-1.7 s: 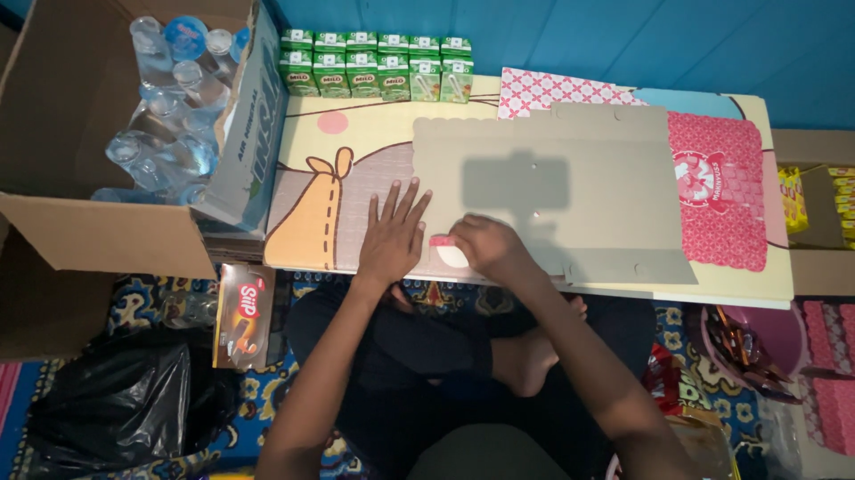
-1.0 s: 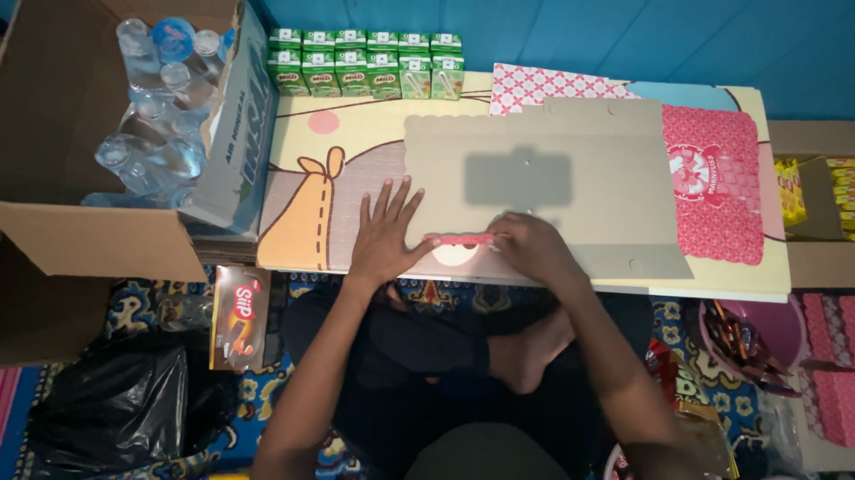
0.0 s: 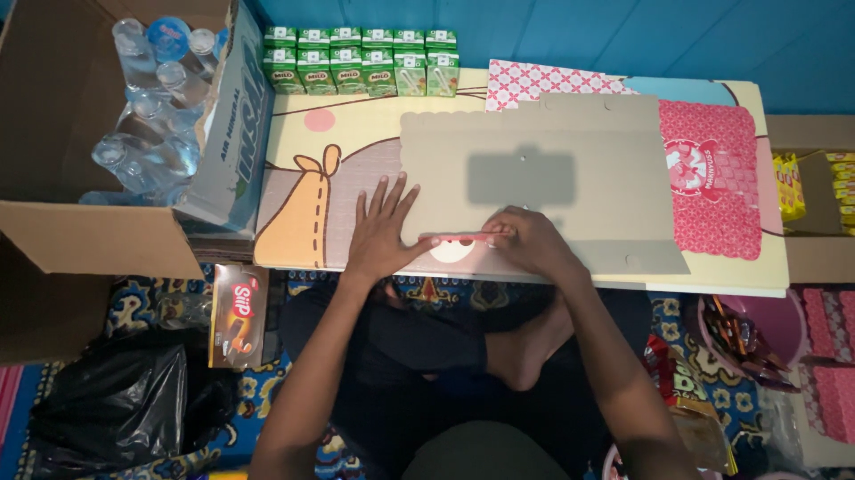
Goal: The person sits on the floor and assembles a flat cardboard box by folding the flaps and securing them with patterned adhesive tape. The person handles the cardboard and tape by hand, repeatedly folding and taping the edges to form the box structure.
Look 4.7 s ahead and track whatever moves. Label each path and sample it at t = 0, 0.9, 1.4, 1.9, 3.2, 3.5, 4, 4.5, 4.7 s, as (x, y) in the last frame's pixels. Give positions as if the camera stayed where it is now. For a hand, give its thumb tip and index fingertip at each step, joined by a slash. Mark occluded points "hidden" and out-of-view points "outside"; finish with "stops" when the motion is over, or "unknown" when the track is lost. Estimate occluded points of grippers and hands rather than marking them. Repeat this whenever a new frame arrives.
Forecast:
left hand: (438, 242)/(415, 185) (433, 259)/(423, 233) (422, 265)/(425, 243) (426, 264)/(423, 241) (555, 291)/(559, 265) (557, 288)/(561, 266) (548, 291)/(560, 266) (512, 313)/(515, 292) (474, 348)/(475, 328)
right hand: (492, 239)/(489, 230) (487, 271)/(483, 249) (485, 273)/(484, 249) (495, 280)/(492, 254) (632, 290)/(621, 293) (630, 287)/(620, 288) (631, 289)/(616, 276) (587, 309)/(575, 298) (537, 315)/(528, 320)

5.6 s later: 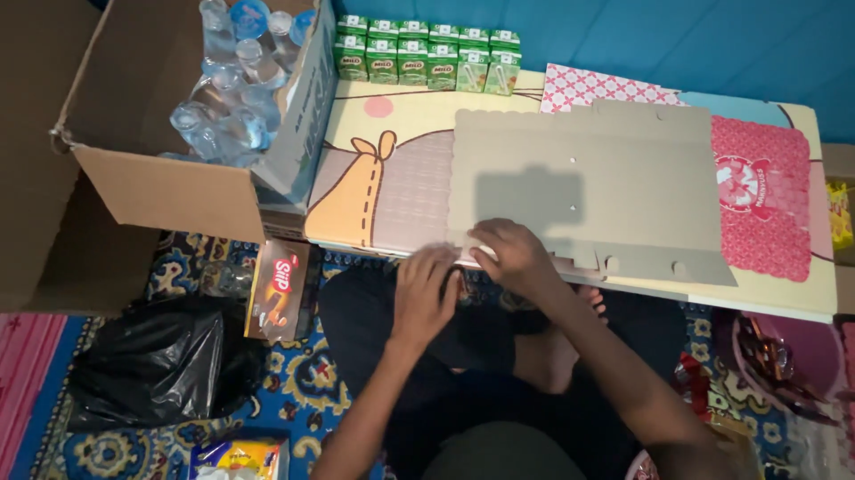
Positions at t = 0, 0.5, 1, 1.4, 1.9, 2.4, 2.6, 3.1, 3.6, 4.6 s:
left hand: (457, 275)/(455, 256) (456, 247)/(455, 232) (454, 225)/(457, 218) (456, 227)/(456, 222) (452, 228)/(455, 214) (458, 224)/(457, 203) (462, 227)/(463, 206) (465, 231)/(460, 223) (454, 248)/(454, 237) (455, 259)/(456, 241)
right hand: (475, 253)/(474, 234) (480, 250)/(477, 239) (479, 253)/(475, 241) (480, 255)/(475, 240) (479, 254)/(474, 241) (491, 240)/(484, 231) (495, 232)/(490, 224) (495, 237)/(491, 228) (482, 254)/(481, 247) (483, 261)/(481, 249)

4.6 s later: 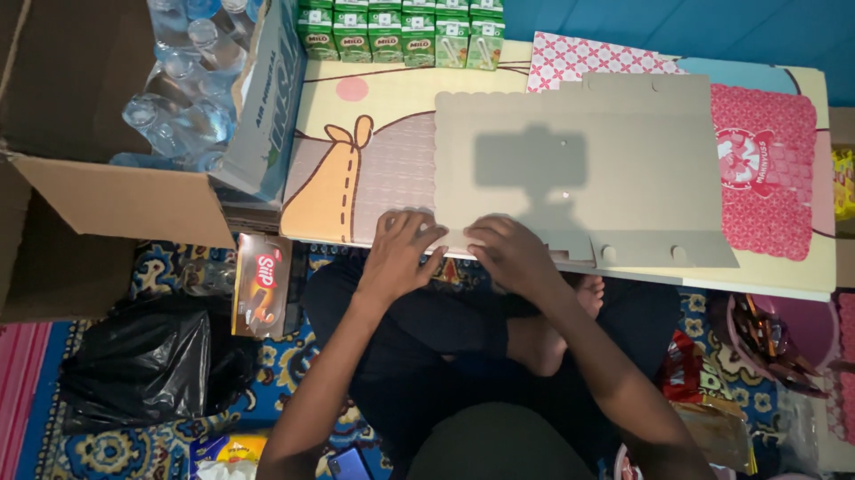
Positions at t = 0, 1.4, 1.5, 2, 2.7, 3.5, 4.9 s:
left hand: (443, 250)/(443, 230) (468, 226)/(467, 219) (473, 230)/(468, 223) (473, 228)/(469, 225) (470, 226)/(469, 222) (460, 228)/(468, 223) (496, 230)/(509, 216)
right hand: (473, 250)/(470, 238) (531, 230)/(532, 225) (530, 233)/(530, 226) (530, 228)/(530, 227) (529, 227)/(529, 221) (538, 228)/(535, 223) (576, 246)/(574, 234)

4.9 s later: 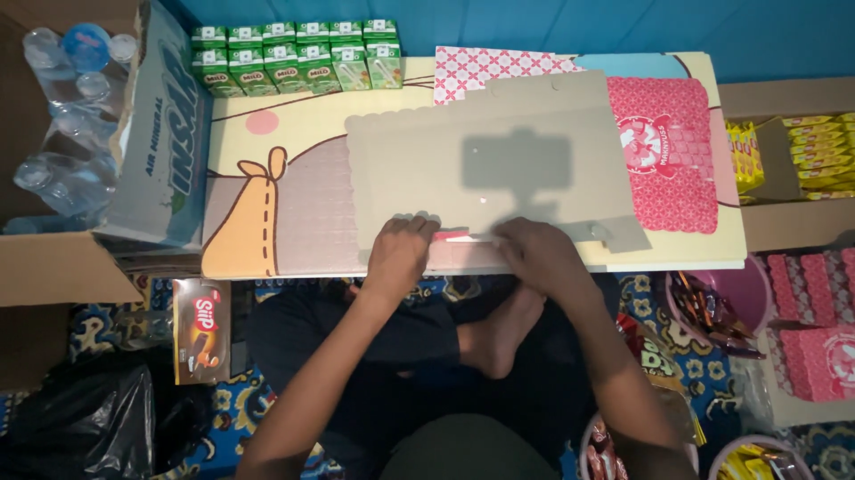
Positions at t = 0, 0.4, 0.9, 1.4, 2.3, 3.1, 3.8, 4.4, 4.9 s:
left hand: (423, 240)/(434, 225) (424, 237)/(433, 227) (435, 265)/(435, 244) (470, 270)/(470, 239) (489, 239)/(487, 232) (448, 249)/(451, 237) (449, 248)/(449, 233) (387, 271)/(376, 241) (371, 266)/(371, 243)
right hand: (500, 246)/(498, 234) (497, 235)/(497, 227) (504, 266)/(498, 241) (546, 275)/(552, 236) (574, 236)/(571, 224) (634, 247)/(618, 220) (625, 243)/(612, 211) (514, 298)/(516, 279) (402, 272)/(399, 255)

